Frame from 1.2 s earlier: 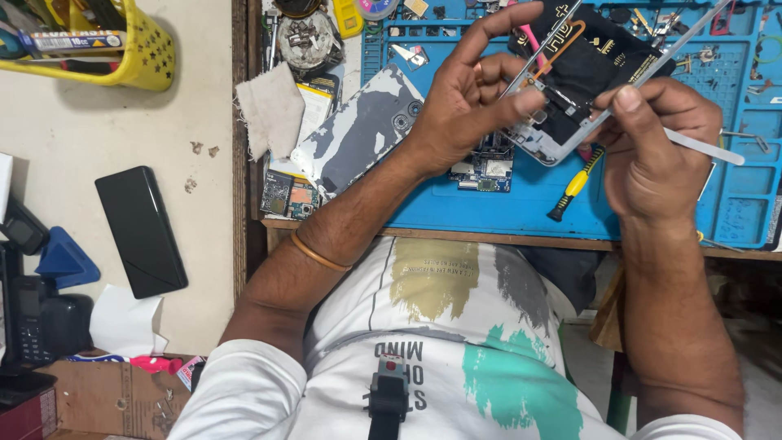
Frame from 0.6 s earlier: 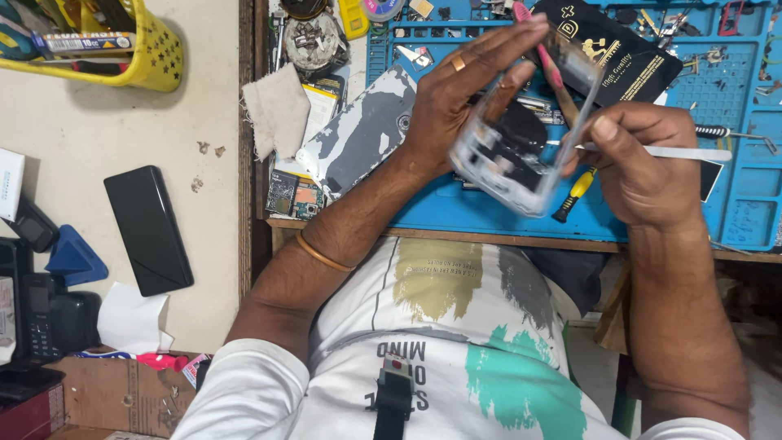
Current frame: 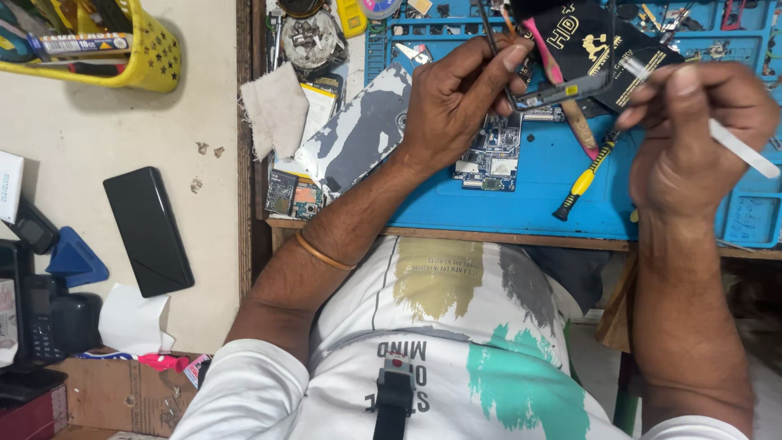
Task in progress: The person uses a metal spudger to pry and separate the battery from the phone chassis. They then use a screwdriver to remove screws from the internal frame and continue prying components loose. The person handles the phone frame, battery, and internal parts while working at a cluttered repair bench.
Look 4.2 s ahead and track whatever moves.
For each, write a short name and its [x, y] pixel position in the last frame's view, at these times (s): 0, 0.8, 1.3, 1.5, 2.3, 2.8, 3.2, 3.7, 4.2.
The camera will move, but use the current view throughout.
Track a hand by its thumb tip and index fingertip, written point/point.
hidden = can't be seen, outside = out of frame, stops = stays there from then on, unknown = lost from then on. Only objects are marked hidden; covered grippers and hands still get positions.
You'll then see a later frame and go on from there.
gray phone frame: [550, 43] [529, 63] [510, 63] stops
metal tweezers-style pry tool: [706, 123] [569, 189] [582, 170] [572, 170] [581, 164] [588, 164] [597, 162] [592, 161] [589, 168]
left hand: [512, 65]/[526, 53] [461, 103]/[544, 40] [451, 38]/[544, 24] [444, 32]/[549, 23] [443, 26]/[556, 24] [443, 31]/[548, 27] stops
right hand: [684, 75]/[664, 98] [519, 157]/[550, 145] [542, 143]/[549, 117] [537, 154]/[540, 122] [548, 135]/[559, 125] [554, 135]/[565, 122] [555, 136]/[560, 128] [552, 134]/[563, 127] [544, 137]/[555, 127]

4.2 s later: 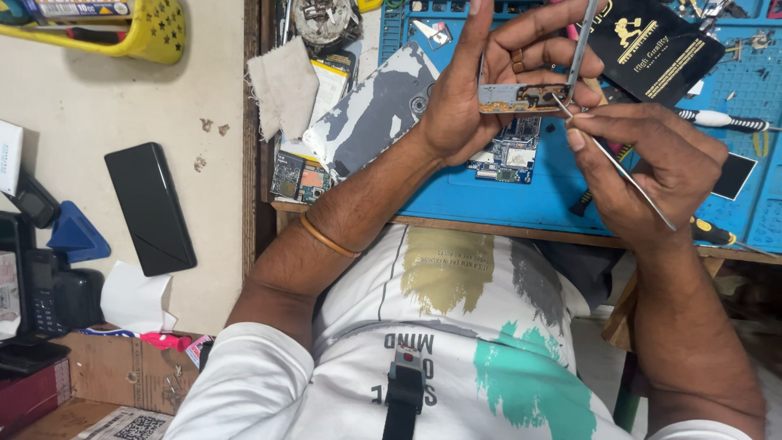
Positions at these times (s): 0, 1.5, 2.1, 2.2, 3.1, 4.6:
gray phone frame: [535, 49] [566, 51] [580, 55] [570, 56] [523, 40] [545, 50]
metal tweezers-style pry tool: [615, 163] [614, 167] [621, 175] [619, 176] [583, 165] [619, 158]
left hand: [470, 12]/[580, 14] [499, 79]/[589, 38] [515, 99]/[590, 52] [506, 83]/[582, 33] [474, 30]/outside [472, 117]/[581, 41]
right hand: [569, 128]/[581, 118] [565, 138]/[568, 125] [572, 142]/[575, 133] [568, 149]/[571, 135] [559, 139]/[562, 130] [570, 136]/[577, 119]

